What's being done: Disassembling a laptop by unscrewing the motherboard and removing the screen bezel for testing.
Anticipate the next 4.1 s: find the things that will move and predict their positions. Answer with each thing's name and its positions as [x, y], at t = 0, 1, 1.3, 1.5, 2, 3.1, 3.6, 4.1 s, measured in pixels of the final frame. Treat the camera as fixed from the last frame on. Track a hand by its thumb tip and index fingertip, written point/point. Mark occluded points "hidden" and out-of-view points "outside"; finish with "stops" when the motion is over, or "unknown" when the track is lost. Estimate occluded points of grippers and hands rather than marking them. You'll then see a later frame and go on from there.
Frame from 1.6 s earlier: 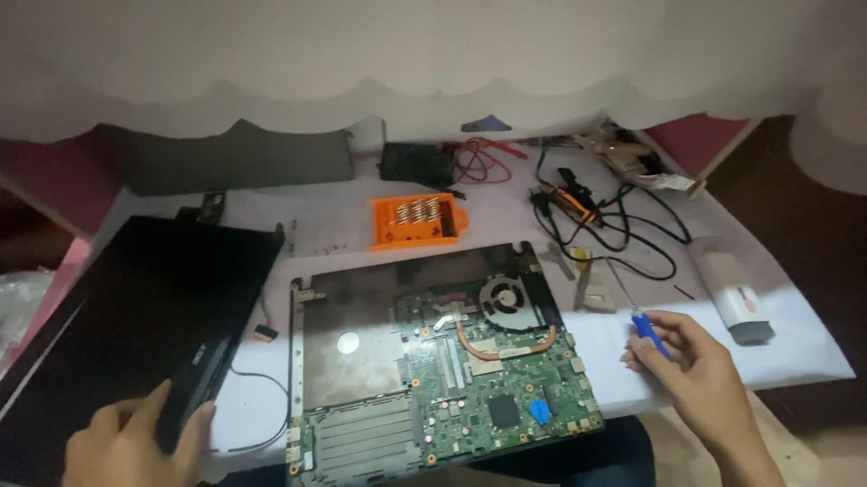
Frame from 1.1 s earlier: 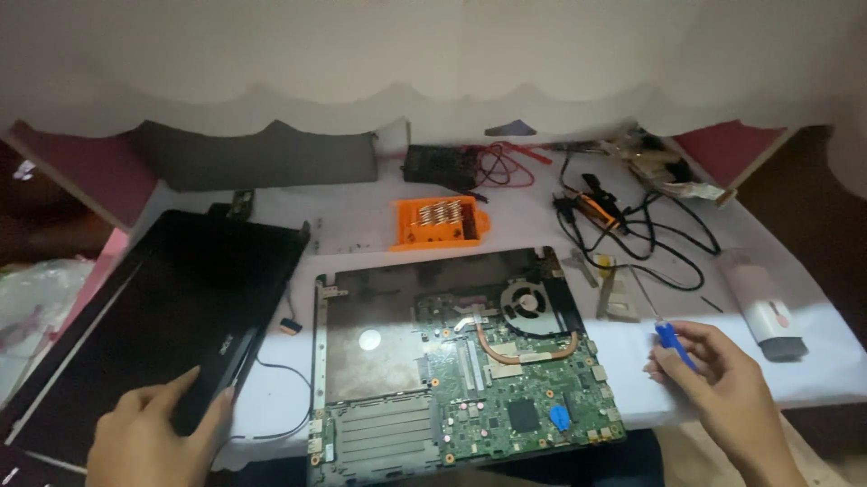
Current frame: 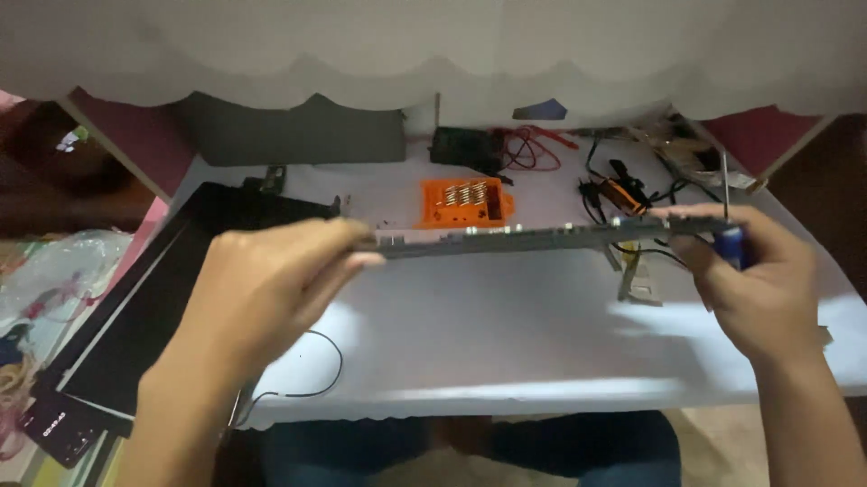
laptop base with exposed motherboard: [522, 239] [516, 248] [502, 335] [495, 340] [498, 338] [486, 335] [489, 326] [490, 325]
blue-handled screwdriver: [729, 230] [729, 215] [715, 359] [693, 380] [689, 403] [652, 398] [652, 416] [654, 415]
left hand: [377, 264]/[365, 251] [362, 285]/[372, 269] [363, 426]/[393, 392] [386, 428]/[399, 405] [376, 428]/[398, 397] [418, 359]/[393, 309] [406, 364]/[390, 323] [403, 364]/[383, 314]
right hand: [675, 232]/[674, 213] [671, 242]/[677, 207] [661, 375]/[656, 324] [658, 399]/[650, 350] [684, 426]/[650, 363] [618, 405]/[623, 341] [618, 404]/[633, 361] [618, 414]/[632, 355]

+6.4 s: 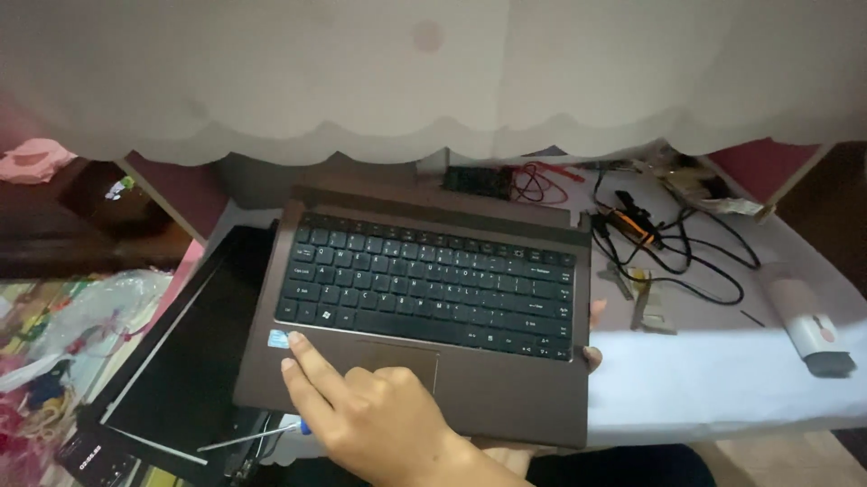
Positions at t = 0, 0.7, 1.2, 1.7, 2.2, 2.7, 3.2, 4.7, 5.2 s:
laptop base with exposed motherboard: [427, 314] [359, 255] [537, 289] [527, 326] [507, 328] [495, 338] [496, 350] stops
blue-handled screwdriver: [291, 427] [402, 432] [684, 388] [680, 402] [681, 403] [675, 394] [657, 421] [601, 418] [592, 425]
right hand: [316, 393]/[292, 366] [404, 397]/[372, 321] [611, 363]/[658, 335] [616, 388]/[634, 389] [630, 393]/[658, 404] [622, 400]/[643, 362] [613, 440]/[614, 405] [608, 434]/[597, 416] [610, 432]/[602, 417]

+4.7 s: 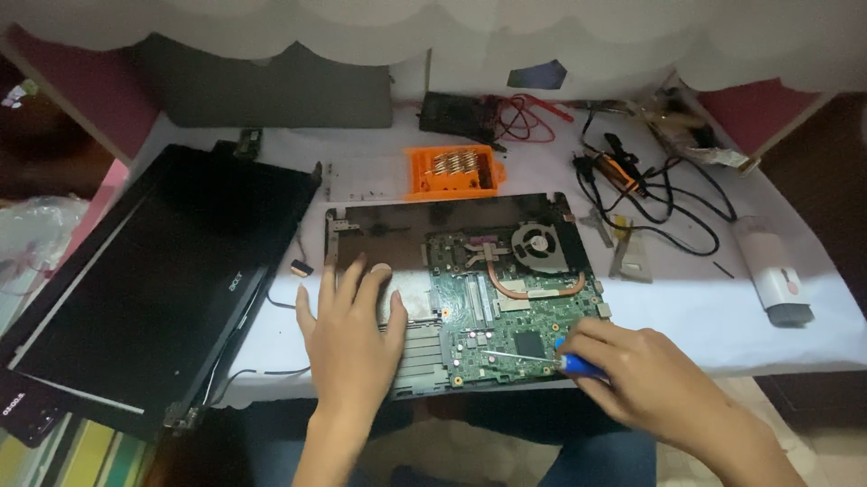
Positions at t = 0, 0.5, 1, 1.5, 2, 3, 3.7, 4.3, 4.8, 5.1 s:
black Acer laptop screen assembly: [165, 284] [165, 284] [165, 284] [165, 284] [165, 284] [152, 290] [152, 284] [162, 290] [157, 287] [147, 286]
blue-handled screwdriver: [566, 363] [557, 369] [567, 360] [550, 370] [555, 376] [646, 371] [644, 365] [643, 365] stops
left hand: [396, 298]/[387, 273] [395, 300]/[387, 273] [398, 297]/[391, 271] [395, 300]/[387, 273] [396, 300]/[388, 274] [249, 331]/[206, 302] [251, 313]/[208, 291] [53, 374]/outside [103, 371]/outside [126, 392]/[59, 317]
right hand: [572, 377]/[562, 360] [575, 376]/[568, 361] [574, 371]/[563, 355] [568, 370]/[572, 366] [576, 383]/[564, 374] [609, 374]/[591, 363] [611, 360]/[597, 352] [598, 356]/[586, 350] [603, 353]/[590, 347] [605, 353]/[592, 347]

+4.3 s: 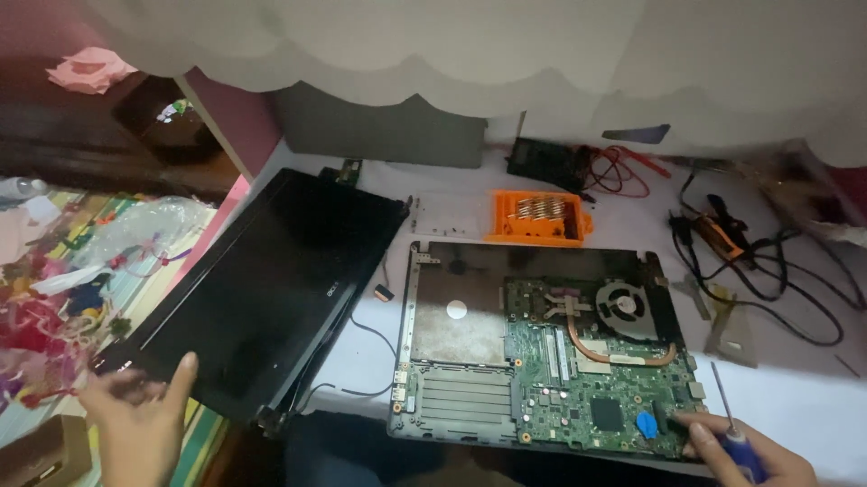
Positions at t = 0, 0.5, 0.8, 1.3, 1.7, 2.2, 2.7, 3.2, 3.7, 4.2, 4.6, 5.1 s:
black Acer laptop screen assembly: [271, 291] [271, 288] [259, 286] [235, 310] [237, 319] [199, 322] [424, 321] [523, 311] [515, 306] [515, 305] [515, 303] [523, 306]
blue-handled screwdriver: [734, 438] [729, 435] [728, 434] [731, 435] [732, 437] [729, 437] [782, 427] [783, 402] [767, 403] [773, 414] [764, 419] [762, 424]
left hand: [184, 351]/[111, 363] [229, 354]/[160, 309] [235, 376]/[200, 303] [142, 405]/[137, 398] [165, 428]/[150, 403] [106, 453]/[104, 416] [285, 389]/[264, 373] [435, 322]/[444, 321] [433, 316]/[438, 318] [436, 314]/[435, 320] [444, 316]/[438, 322] [406, 332]/[379, 326]
right hand: [680, 420]/[665, 411] [686, 417]/[670, 408] [689, 417]/[673, 409] [686, 418]/[671, 412] [690, 422]/[675, 415] [689, 424]/[672, 414] [739, 395]/[691, 396] [757, 378]/[709, 364] [726, 386]/[695, 373] [723, 407]/[702, 390] [724, 412]/[708, 390] [705, 428]/[690, 399]

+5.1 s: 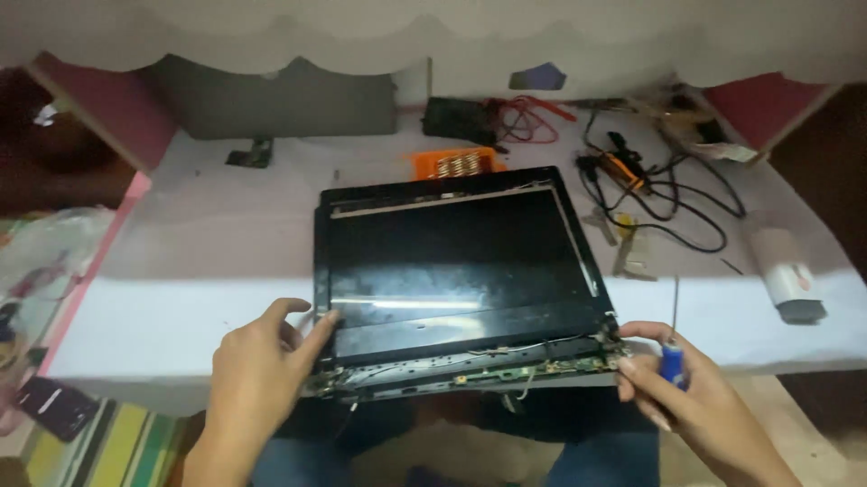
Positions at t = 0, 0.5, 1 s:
left hand: [331, 319]/[306, 316] [339, 410]/[325, 372] [334, 405]/[325, 369]

